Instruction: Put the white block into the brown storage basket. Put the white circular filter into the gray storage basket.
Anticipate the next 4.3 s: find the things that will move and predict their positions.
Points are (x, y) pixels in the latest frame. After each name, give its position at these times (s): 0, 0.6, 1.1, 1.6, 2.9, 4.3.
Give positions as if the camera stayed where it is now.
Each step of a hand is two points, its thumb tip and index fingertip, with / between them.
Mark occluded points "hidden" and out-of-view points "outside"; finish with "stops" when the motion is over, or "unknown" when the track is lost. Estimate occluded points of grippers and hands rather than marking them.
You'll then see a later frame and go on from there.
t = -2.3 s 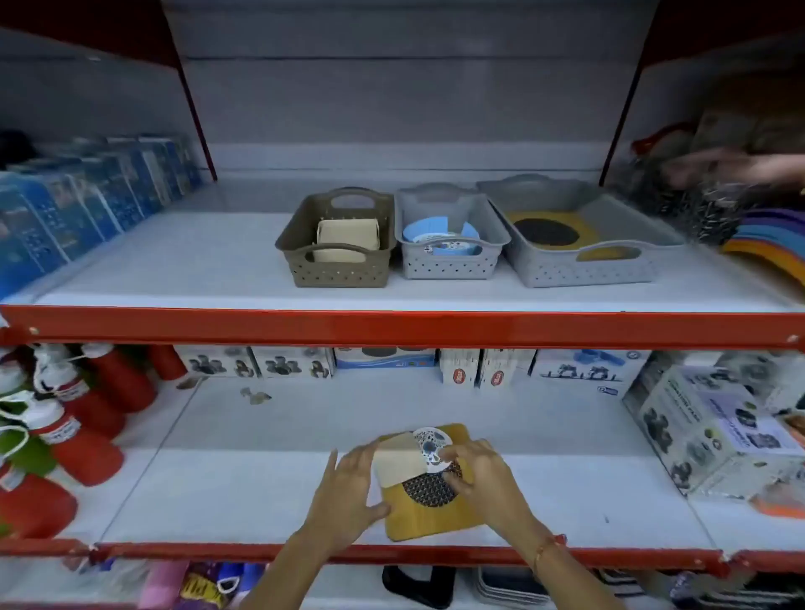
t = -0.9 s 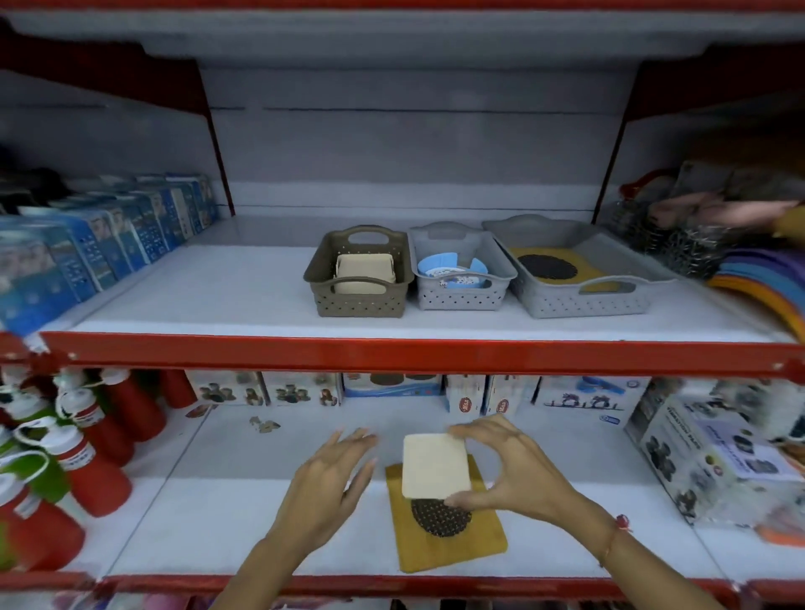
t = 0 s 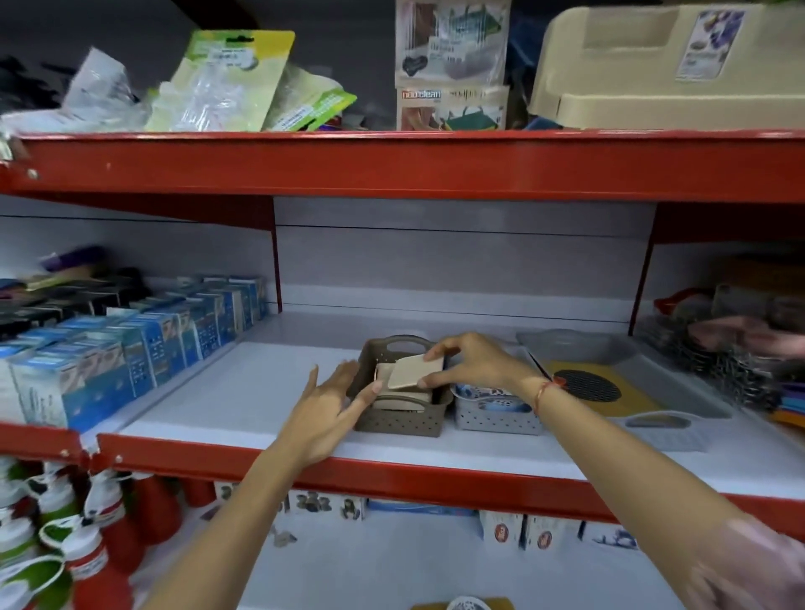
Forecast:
cream-white square block: (414, 372) (398, 381) stops
white circular filter: (468, 605) (468, 605) (468, 605) outside (539, 483) hidden
left hand: (380, 378)/(366, 356) (380, 382)/(373, 357) (434, 545)/(438, 511) outside (456, 471)/(463, 436) (475, 398)/(466, 389)
right hand: (422, 385)/(425, 361) (405, 384)/(405, 371) (498, 508)/(491, 506) outside/(491, 593) (523, 532)/(551, 449) (517, 351)/(501, 363)

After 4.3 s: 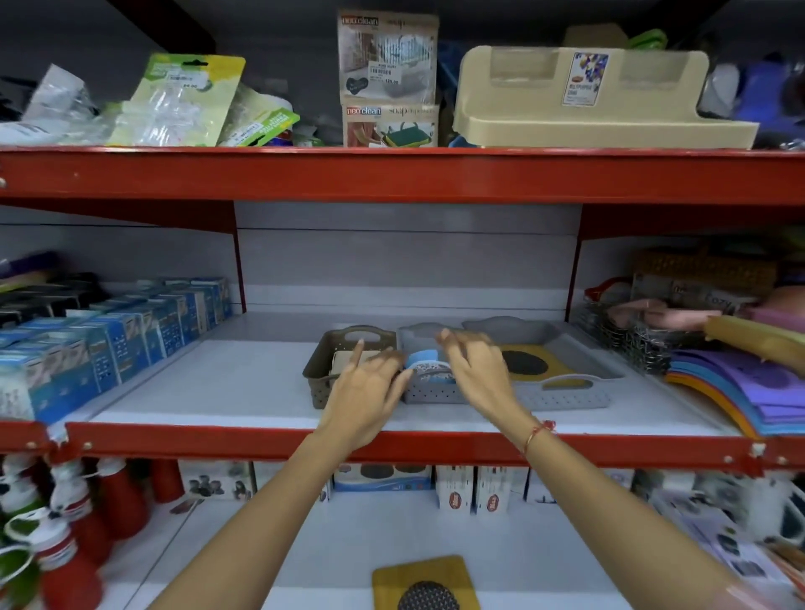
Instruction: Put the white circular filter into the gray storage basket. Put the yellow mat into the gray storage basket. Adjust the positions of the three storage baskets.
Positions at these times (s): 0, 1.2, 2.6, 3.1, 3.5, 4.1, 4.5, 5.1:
yellow mat with black mesh center: (426, 591) (427, 597) (552, 346) (533, 355) (526, 361) stops
left hand: (411, 368)/(407, 364) outside/(386, 599) (557, 350)/(512, 372) (524, 365)/(510, 372) (508, 356)/(505, 359) (427, 286)/(411, 321) (418, 295)/(408, 328) (444, 301)/(428, 320)
right hand: (447, 329)/(438, 342) outside/(475, 589) (611, 380)/(593, 360) (577, 365)/(564, 356) (563, 371)/(555, 364) (450, 329)/(449, 334) (434, 348)/(430, 346) (458, 332)/(462, 340)

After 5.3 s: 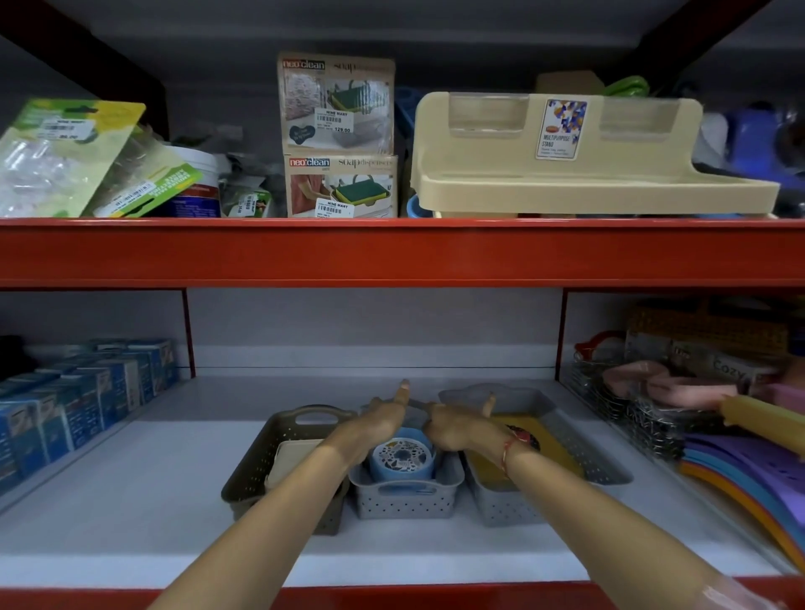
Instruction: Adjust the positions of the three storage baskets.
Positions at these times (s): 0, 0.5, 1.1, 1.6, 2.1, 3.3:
brown storage basket: (289, 470) (289, 470) (298, 482) (300, 483) (293, 473) (280, 522)
small gray storage basket: (406, 470) (407, 471) (389, 483) (389, 483) (397, 478) (421, 534)
large gray storage basket: (535, 455) (535, 455) (535, 455) (535, 455) (535, 455) (545, 477)
left hand: (408, 378)/(384, 398) (408, 372)/(382, 396) (297, 364)/(292, 398) (302, 382)/(301, 405) (320, 504)/(334, 500) (350, 581)/(360, 543)
right hand: (433, 424)/(426, 411) (428, 420)/(431, 400) (320, 410)/(309, 415) (313, 422)/(304, 429) (404, 512)/(387, 492) (570, 540)/(533, 523)

